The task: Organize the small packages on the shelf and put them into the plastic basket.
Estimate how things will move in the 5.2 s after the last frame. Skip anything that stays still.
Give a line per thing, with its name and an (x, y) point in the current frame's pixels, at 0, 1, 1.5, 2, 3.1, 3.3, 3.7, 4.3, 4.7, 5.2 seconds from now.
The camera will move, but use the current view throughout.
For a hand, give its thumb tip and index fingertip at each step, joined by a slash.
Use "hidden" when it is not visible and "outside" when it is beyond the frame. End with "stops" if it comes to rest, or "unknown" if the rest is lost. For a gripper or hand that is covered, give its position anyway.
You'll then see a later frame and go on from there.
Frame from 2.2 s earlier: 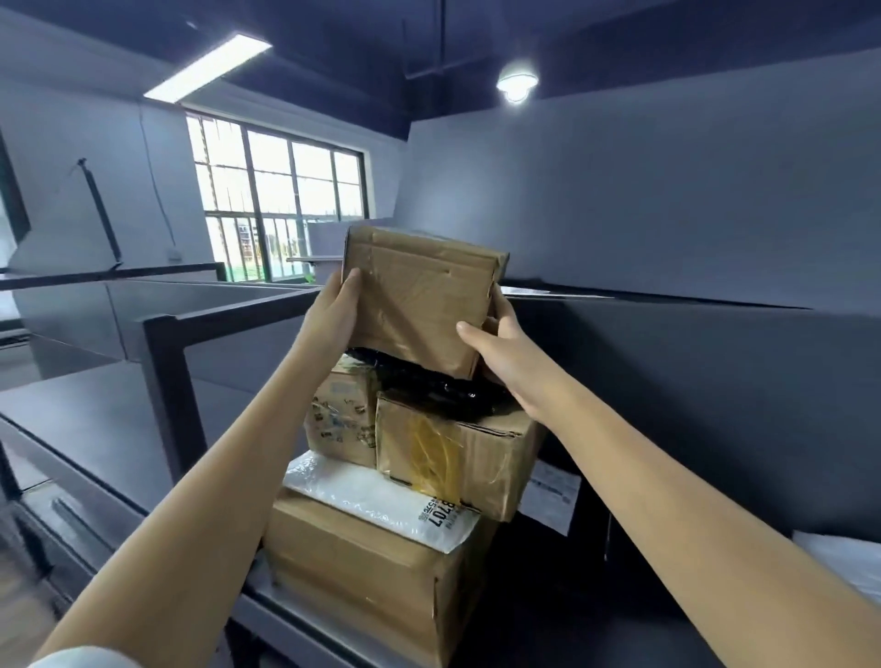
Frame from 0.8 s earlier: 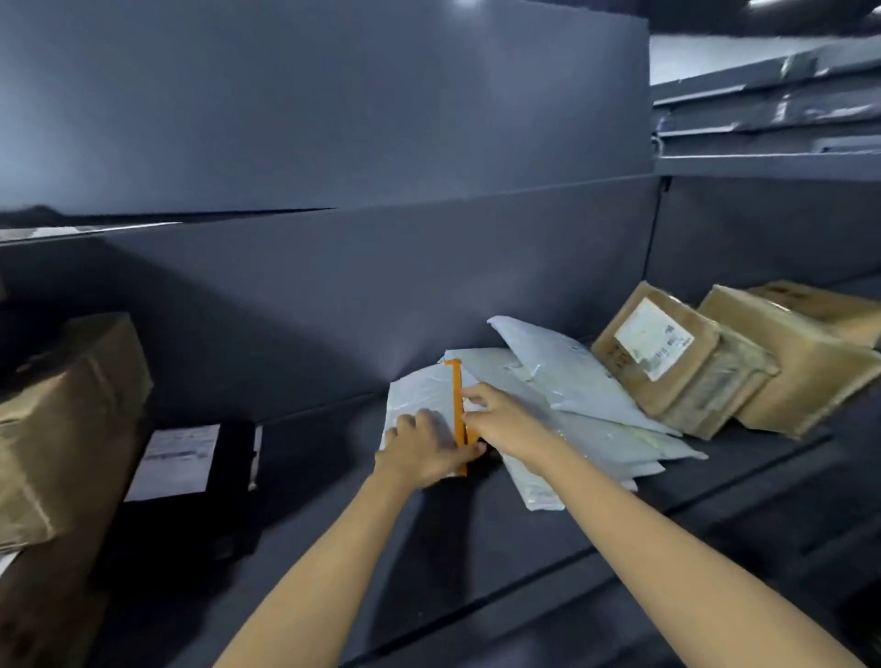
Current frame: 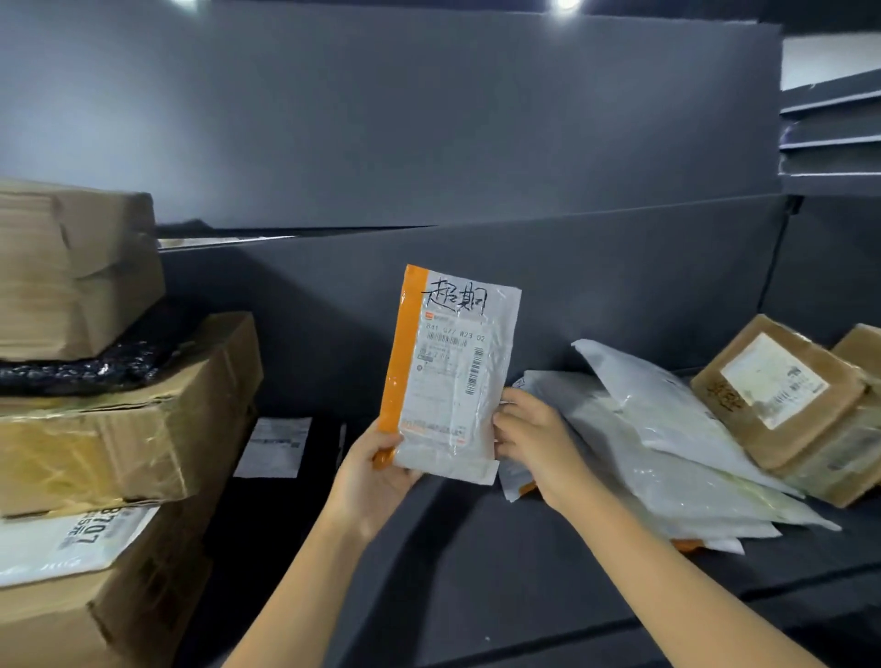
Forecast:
white mailer with long orange stripe: (449, 375) (524, 271) (580, 349) (854, 537) outside outside outside outside hidden hidden
left hand: (411, 436)/(428, 407) (357, 449)/(378, 432) (525, 475)/(546, 470) outside outside outside outside outside outside outside
right hand: (495, 417)/(476, 406) (535, 365)/(530, 351) (607, 449)/(605, 425) outside outside outside outside outside outside (791, 639)/(772, 606)

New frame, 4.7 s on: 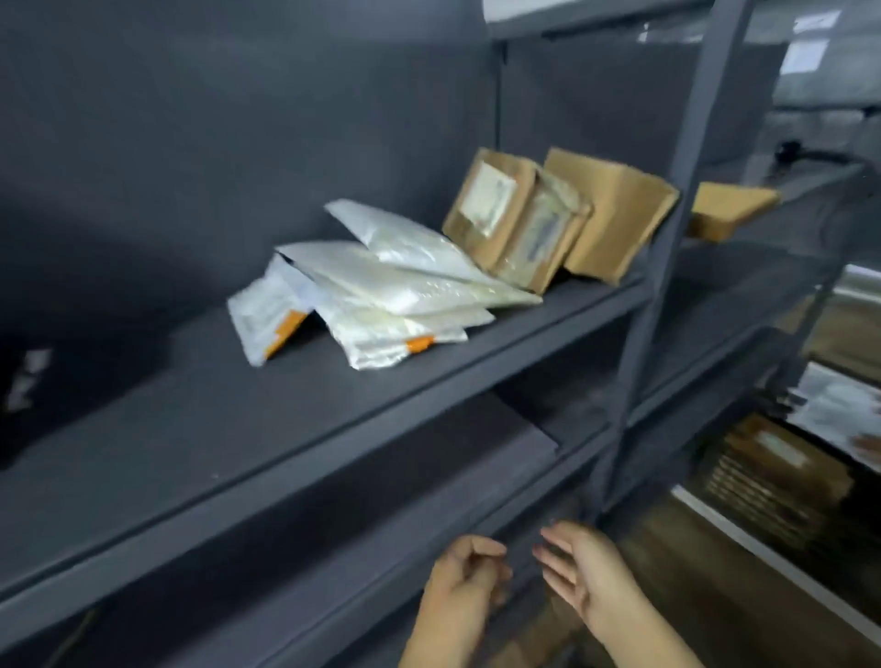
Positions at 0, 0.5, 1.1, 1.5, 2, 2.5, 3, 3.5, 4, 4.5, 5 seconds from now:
small pale mailer with orange patches: (270, 311) (270, 311) (259, 300) (282, 308) (173, 229) (193, 275) (130, 232) (134, 254) (189, 309) (259, 373) (557, 604)
left hand: (484, 567)/(507, 561) (298, 455)/(329, 433) (143, 317)/(163, 300) (106, 349)/(123, 333) outside (91, 267)/(118, 252) outside/(35, 233) (30, 264)/(49, 267) (99, 332)/(98, 332) (165, 416)/(206, 390) (448, 651)/(459, 658)
right hand: (549, 525)/(542, 519) (441, 341)/(440, 331) (234, 314)/(238, 304) (238, 326)/(238, 310) (193, 165)/(181, 130) (136, 133)/(160, 117) (132, 197)/(117, 194) (138, 226)/(128, 225) (201, 313)/(193, 307) (290, 393)/(279, 382) (629, 660)/(614, 646)

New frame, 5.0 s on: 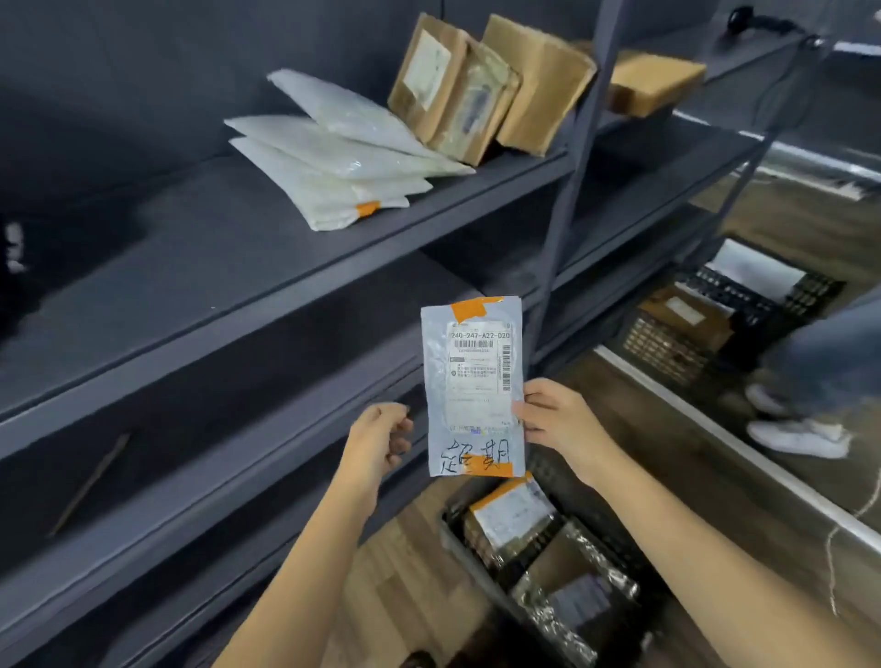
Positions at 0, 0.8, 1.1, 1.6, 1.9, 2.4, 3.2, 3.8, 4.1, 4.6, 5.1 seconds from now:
small pale mailer with orange patches: (474, 387) (507, 519) (504, 516) (506, 516) (506, 516) (506, 516) hidden hidden hidden hidden hidden
puffy white padded mailer: (347, 114) (347, 114) (347, 114) (347, 114) (347, 114) (347, 114) (339, 111) (345, 112) (302, 56) outside (86, 6)
left hand: (402, 412)/(409, 414) (472, 541)/(477, 540) (483, 536)/(490, 533) (480, 534)/(485, 532) (473, 498)/(480, 498) (430, 385)/(441, 380) (227, 216)/(253, 209) (177, 211)/(190, 202) (145, 182)/(161, 175) (15, 8)/(106, 49) outside
right hand: (511, 405)/(504, 401) (514, 551)/(517, 547) (510, 548)/(512, 543) (513, 550)/(509, 548) (491, 503)/(486, 503) (450, 393)/(444, 396) (320, 140)/(340, 110) (337, 123)/(346, 101) outside/(316, 10) outside (217, 187)/(144, 93)

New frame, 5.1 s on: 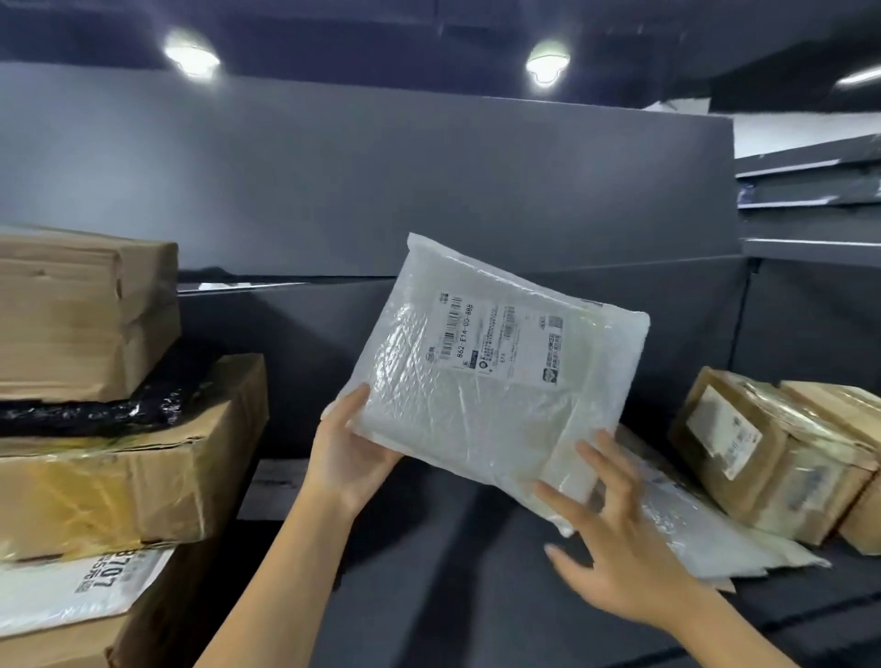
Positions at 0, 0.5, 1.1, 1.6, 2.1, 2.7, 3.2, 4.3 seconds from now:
puffy white padded mailer: (493, 379) (455, 464) (456, 444) (423, 497) (330, 562) (351, 592) stops
large bubble mailer with handwriting: (688, 516) (688, 516) (688, 516) (688, 516) (688, 516) (661, 502) (660, 484) (467, 395)
left hand: (374, 379)/(401, 359) (349, 359)/(379, 371) (423, 372)/(414, 349) (359, 456)/(330, 442) (336, 540)/(299, 511) (444, 508)/(417, 474) (501, 507)/(490, 480) (443, 459)/(453, 426)
right hand: (544, 542)/(531, 473) (644, 391)/(589, 382) (534, 431)/(517, 413) (487, 454)/(483, 425) (399, 527)/(398, 495) (536, 472)/(554, 434) (617, 481)/(610, 465) (572, 458)/(572, 433)

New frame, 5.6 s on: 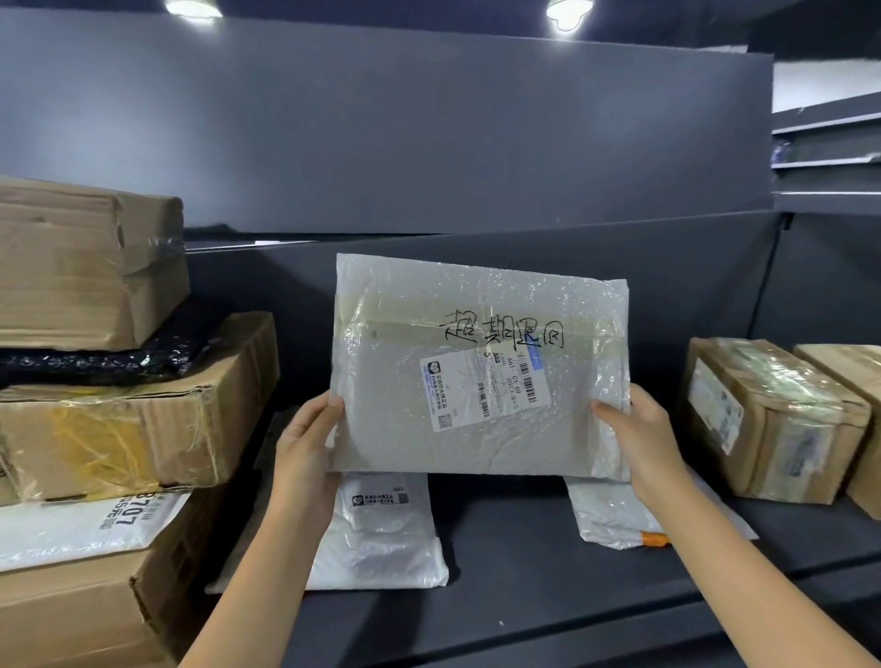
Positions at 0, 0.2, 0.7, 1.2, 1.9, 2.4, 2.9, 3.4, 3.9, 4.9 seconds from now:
large bubble mailer with handwriting: (480, 366) (486, 368) (480, 401) (762, 580) outside outside outside outside outside outside
left hand: (341, 398)/(355, 396) (344, 397)/(358, 395) (351, 415)/(362, 414) (469, 506)/(485, 512) outside outside outside outside outside outside
right hand: (591, 400)/(590, 378) (600, 401)/(596, 378) (620, 444)/(620, 417) (879, 609)/(871, 567) outside outside outside outside outside outside

